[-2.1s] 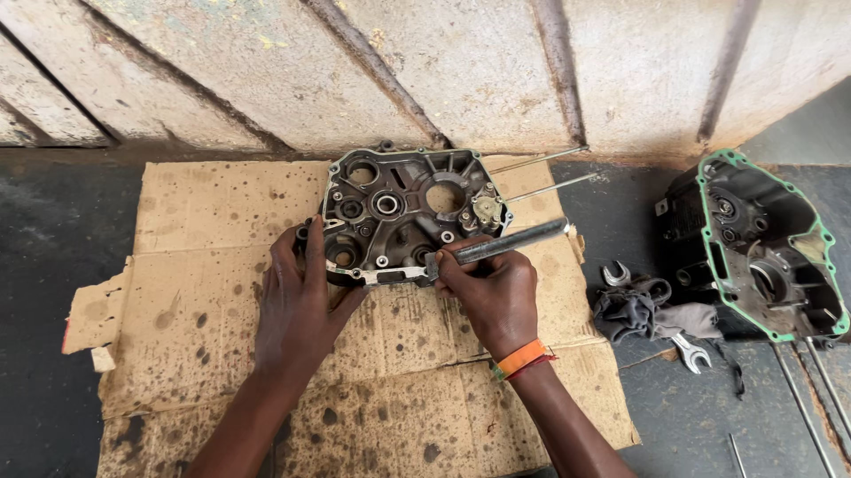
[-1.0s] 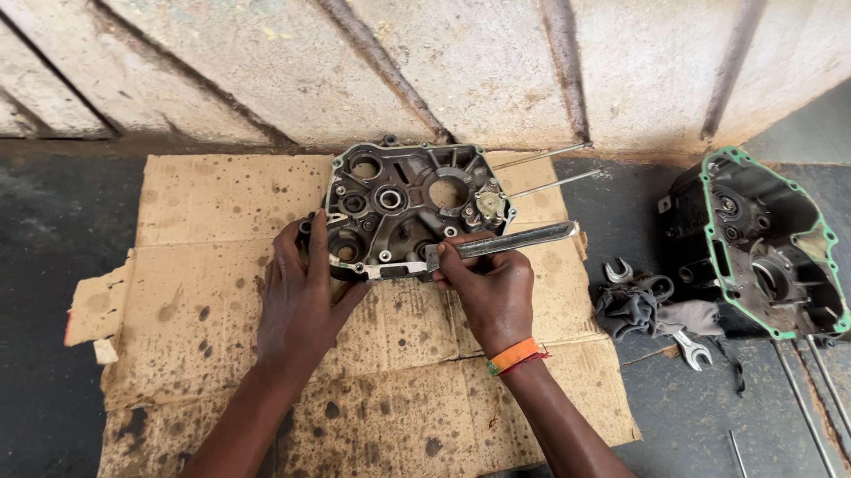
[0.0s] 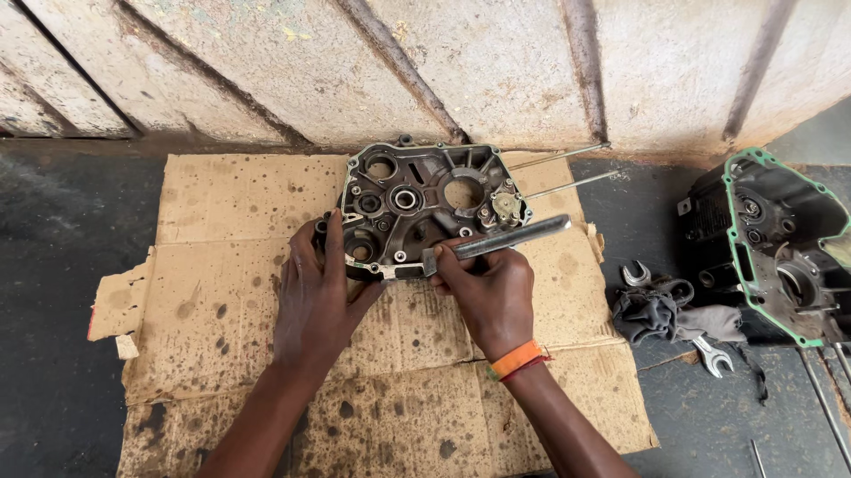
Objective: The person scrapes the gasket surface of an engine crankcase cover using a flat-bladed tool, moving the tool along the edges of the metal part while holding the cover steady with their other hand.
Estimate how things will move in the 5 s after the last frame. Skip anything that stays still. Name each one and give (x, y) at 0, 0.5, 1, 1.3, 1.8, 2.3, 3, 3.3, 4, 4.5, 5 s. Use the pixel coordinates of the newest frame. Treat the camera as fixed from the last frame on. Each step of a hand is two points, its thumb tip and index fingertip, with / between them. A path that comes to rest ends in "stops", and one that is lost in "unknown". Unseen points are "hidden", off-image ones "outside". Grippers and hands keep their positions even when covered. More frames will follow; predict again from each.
flat-bladed steel scraper: (497, 242) (476, 248) (475, 245) (468, 256) (458, 247) (474, 246) (461, 244) (463, 244) (458, 247) (462, 241) (440, 242)
right hand: (441, 252)/(439, 249) (419, 260)/(418, 256) (422, 261)/(422, 263) (414, 268)/(415, 270) (409, 270)/(408, 267) (414, 259)/(414, 254) (409, 261)/(408, 262) (406, 257)/(406, 252) (402, 262)/(404, 259) (407, 265)/(405, 263) (390, 272)/(387, 270)

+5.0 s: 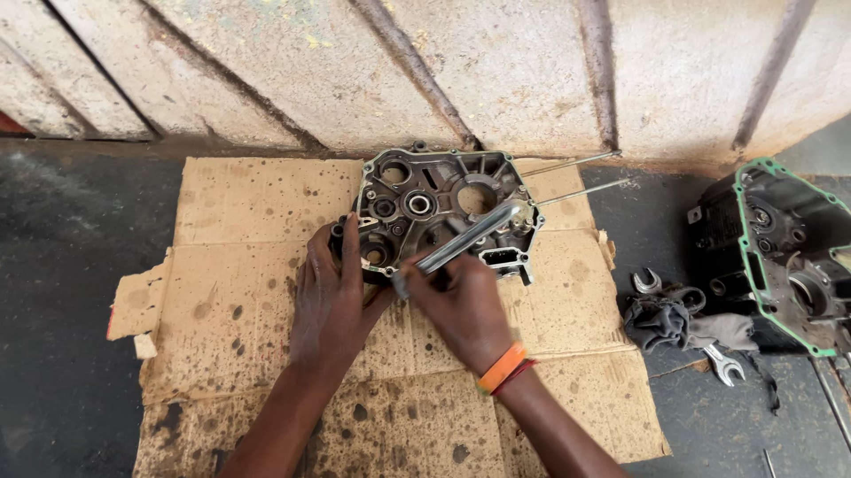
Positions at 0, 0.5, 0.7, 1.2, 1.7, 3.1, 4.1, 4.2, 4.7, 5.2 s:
flat-bladed steel scraper: (456, 246) (458, 250) (513, 219) (446, 239) (432, 236) (425, 236) (464, 262) (477, 258) (454, 260) (465, 260)
right hand: (407, 275)/(402, 272) (411, 286)/(408, 284) (465, 255)/(467, 252) (434, 266)/(423, 253) (424, 264)/(414, 254) (423, 269)/(409, 258) (416, 261)/(423, 265) (428, 256)/(434, 258) (406, 257)/(411, 260) (416, 256)/(424, 258)

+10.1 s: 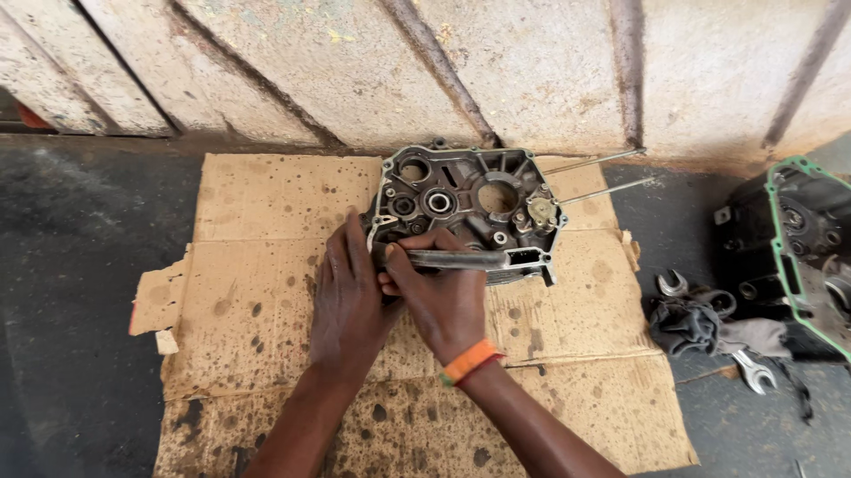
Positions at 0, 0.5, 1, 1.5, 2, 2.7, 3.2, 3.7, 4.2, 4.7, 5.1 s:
flat-bladed steel scraper: (441, 259) (466, 265) (500, 263) (625, 222) (629, 211) (575, 225) (506, 243) (523, 246) (499, 253) (487, 254) (491, 250)
right hand: (389, 251)/(397, 252) (413, 261)/(421, 261) (450, 256)/(452, 255) (579, 228)/(576, 240) (581, 217)/(584, 227) (534, 229)/(531, 236) (470, 254)/(472, 251) (482, 242)/(479, 249) (453, 256)/(453, 257) (444, 257)/(446, 257) (445, 254)/(447, 258)

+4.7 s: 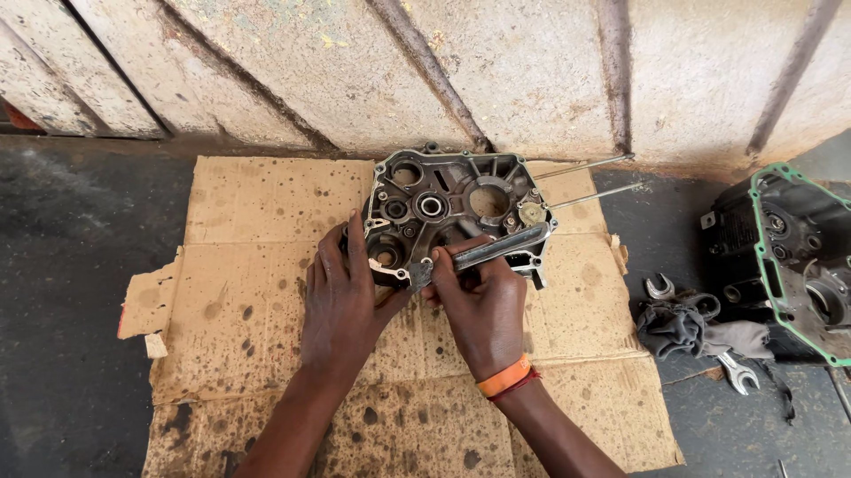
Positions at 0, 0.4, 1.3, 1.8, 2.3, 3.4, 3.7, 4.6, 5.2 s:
dark metal crankcase half with two long studs and a central bearing: (453, 215) (452, 213) (453, 213) (456, 211) (456, 216) (453, 200) (457, 199) (461, 193) (441, 195)
flat-bladed steel scraper: (480, 254) (484, 250) (468, 254) (463, 262) (599, 262) (656, 196) (697, 180) (608, 54) (734, 137)
left hand: (407, 295)/(353, 212) (409, 289)/(354, 211) (408, 301)/(349, 213) (415, 300)/(341, 209) (414, 292)/(343, 213) (414, 300)/(347, 188) (384, 240)/(354, 212) (412, 275)/(383, 218) (408, 270)/(377, 231)
right hand: (437, 257)/(440, 257) (438, 254)/(440, 258) (423, 255)/(420, 256) (423, 254)/(420, 253) (636, 212)/(597, 236) (569, 194)/(614, 230) (591, 185)/(637, 218) (552, 90)/(618, 101) (663, 146)/(647, 159)

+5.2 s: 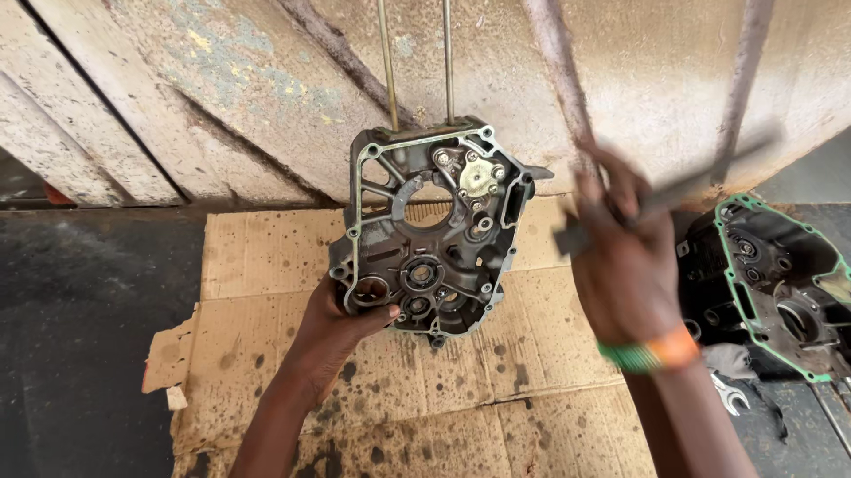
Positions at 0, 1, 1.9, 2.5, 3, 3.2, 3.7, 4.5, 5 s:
dark metal crankcase half with two long studs and a central bearing: (431, 243) (440, 251) (415, 295) (400, 273) (410, 281) (409, 284) (410, 278) stops
flat-bladed steel scraper: (669, 194) (574, 298) (547, 245) (582, 243) (564, 232) (554, 231) (556, 228) (555, 222) (545, 236)
left hand: (401, 311)/(375, 276) (398, 291)/(370, 249) (366, 326)/(372, 342) (409, 319)/(349, 301) (466, 363)/(399, 306) (467, 366)/(394, 301) (466, 358)/(363, 286) (460, 357)/(345, 302) (458, 357)/(345, 300)
right hand: (612, 201)/(600, 212) (525, 296)/(548, 312) (511, 253)/(532, 277) (576, 247)/(570, 233) (529, 261)/(540, 241) (522, 263)/(532, 251) (515, 262)/(526, 246) (519, 261)/(528, 252) (507, 275)/(516, 267)

